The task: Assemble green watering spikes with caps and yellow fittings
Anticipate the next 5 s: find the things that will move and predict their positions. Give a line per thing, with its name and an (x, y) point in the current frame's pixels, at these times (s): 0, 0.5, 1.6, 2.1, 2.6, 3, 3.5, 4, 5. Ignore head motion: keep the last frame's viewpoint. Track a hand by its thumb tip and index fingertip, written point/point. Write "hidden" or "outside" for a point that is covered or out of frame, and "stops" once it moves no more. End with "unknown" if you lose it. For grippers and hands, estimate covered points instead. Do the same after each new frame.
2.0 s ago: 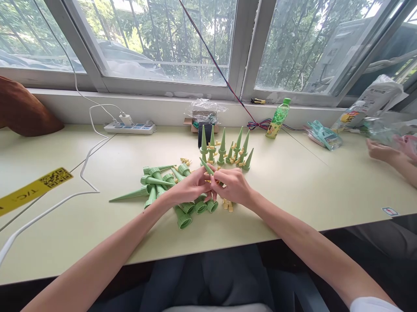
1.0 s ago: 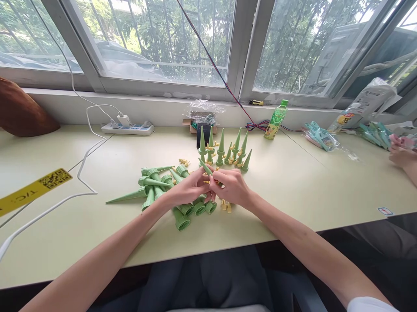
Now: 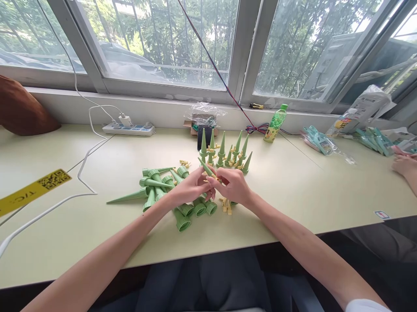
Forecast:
left hand: (219, 183)/(219, 176) (219, 185)/(219, 177) (210, 174)/(205, 176) (211, 177)/(206, 179) (211, 178)/(209, 178) (213, 175)/(209, 175) (198, 160)/(199, 177) (197, 162)/(199, 169) (198, 163)/(195, 173)
right hand: (210, 179)/(220, 185) (206, 186)/(222, 187) (217, 179)/(219, 179) (218, 183)/(219, 183) (219, 181)/(219, 184) (220, 179)/(220, 183) (221, 176)/(220, 182) stops

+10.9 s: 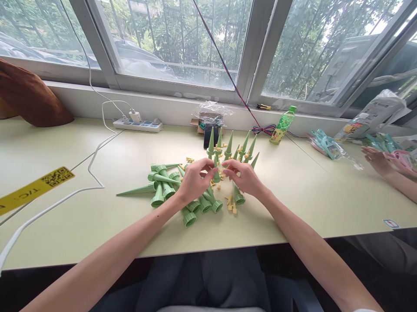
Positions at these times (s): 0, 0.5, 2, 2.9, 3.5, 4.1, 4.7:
green watering spike: (216, 173) (216, 173) (216, 173) (216, 173) (217, 165) stops
left hand: (217, 169)/(215, 170) (216, 167)/(215, 168) (217, 168)/(215, 170) (218, 167)/(216, 166) (224, 177)/(221, 168) (224, 175)/(223, 168) (225, 177)/(224, 170)
right hand: (224, 171)/(222, 169) (225, 172)/(222, 170) (224, 171)/(228, 179) (223, 172)/(229, 180) (226, 167)/(228, 176) (225, 170)/(225, 171) (227, 169)/(229, 178)

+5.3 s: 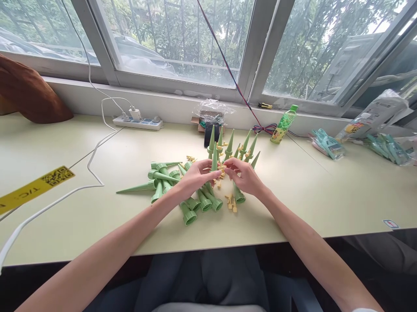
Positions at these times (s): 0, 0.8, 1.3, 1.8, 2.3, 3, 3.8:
green watering spike: (214, 161) (216, 162) (216, 163) (217, 165) (216, 162) (221, 165) (224, 169)

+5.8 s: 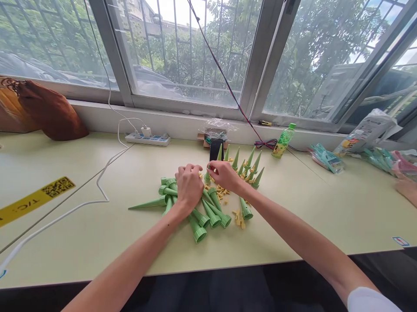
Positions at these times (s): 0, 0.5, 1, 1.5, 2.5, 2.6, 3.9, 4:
green watering spike: (170, 181) (170, 181) (170, 181) (170, 181) hidden hidden (180, 179) (181, 175)
left hand: (196, 175)/(203, 171) (200, 179)/(203, 177) (202, 180)/(203, 177) (204, 180)/(203, 184) (209, 179)/(197, 189) (205, 169)/(197, 180) (189, 175)/(184, 179) (189, 171)/(185, 175)
right hand: (209, 170)/(209, 174) (211, 170)/(211, 173) (216, 172)/(211, 167) (233, 177)/(229, 177) (231, 180)/(226, 178) (231, 181)/(226, 179) (228, 184)/(223, 184) (227, 183)/(223, 182)

